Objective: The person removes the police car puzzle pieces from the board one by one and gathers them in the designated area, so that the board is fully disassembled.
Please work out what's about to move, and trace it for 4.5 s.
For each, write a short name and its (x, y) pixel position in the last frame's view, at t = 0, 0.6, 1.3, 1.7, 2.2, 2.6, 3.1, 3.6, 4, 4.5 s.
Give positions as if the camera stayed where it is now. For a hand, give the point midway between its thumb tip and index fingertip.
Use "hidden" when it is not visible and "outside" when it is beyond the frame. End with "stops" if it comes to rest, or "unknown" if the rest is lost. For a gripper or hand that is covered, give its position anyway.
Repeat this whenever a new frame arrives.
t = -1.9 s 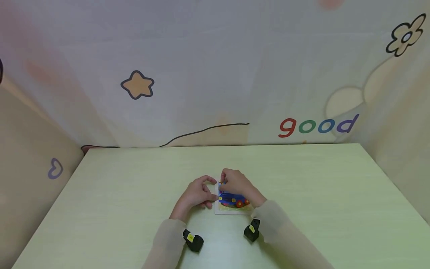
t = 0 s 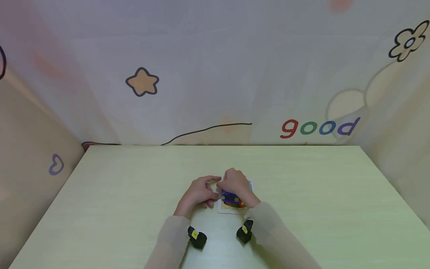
light blue corner puzzle piece with yellow mark: hidden hidden (226, 183) (227, 183) (227, 184) (227, 184) (226, 184) (232, 181) (252, 180) (263, 182)
right hand: (226, 182) (227, 179) (225, 179) (225, 181) (225, 181) (225, 181) (224, 182) (232, 176) (251, 174) (262, 176)

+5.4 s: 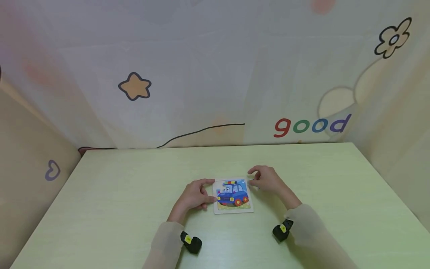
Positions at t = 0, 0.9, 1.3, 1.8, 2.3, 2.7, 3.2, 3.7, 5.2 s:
puzzle piece with police siren lights: (232, 184) (231, 183) (231, 182) (231, 182) (241, 178) (265, 178) (272, 182) (270, 183) hidden
right hand: (248, 176) (230, 180) (230, 180) (231, 180) (242, 173) (265, 173) (271, 176) (269, 177) (238, 181)

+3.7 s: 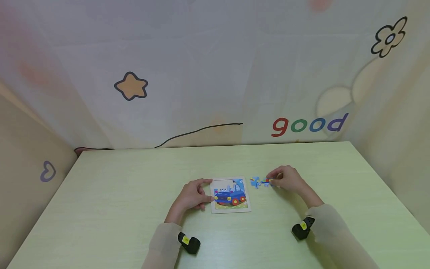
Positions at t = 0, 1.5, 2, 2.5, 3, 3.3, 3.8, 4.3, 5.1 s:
light blue corner puzzle piece with dark dot: (239, 183) (239, 183) (238, 183) (237, 182) (253, 175) (274, 173) (283, 181) (282, 183) hidden
right hand: (267, 176) (236, 180) (236, 181) (235, 181) (251, 172) (271, 171) (279, 177) (277, 178) (255, 176)

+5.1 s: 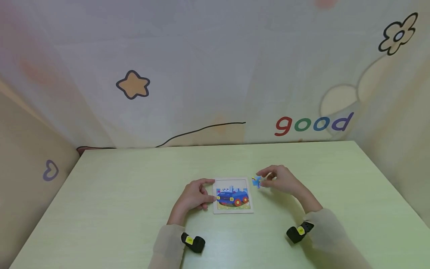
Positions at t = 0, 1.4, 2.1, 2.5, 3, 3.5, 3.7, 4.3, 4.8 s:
right hand: (258, 176) (225, 190) stops

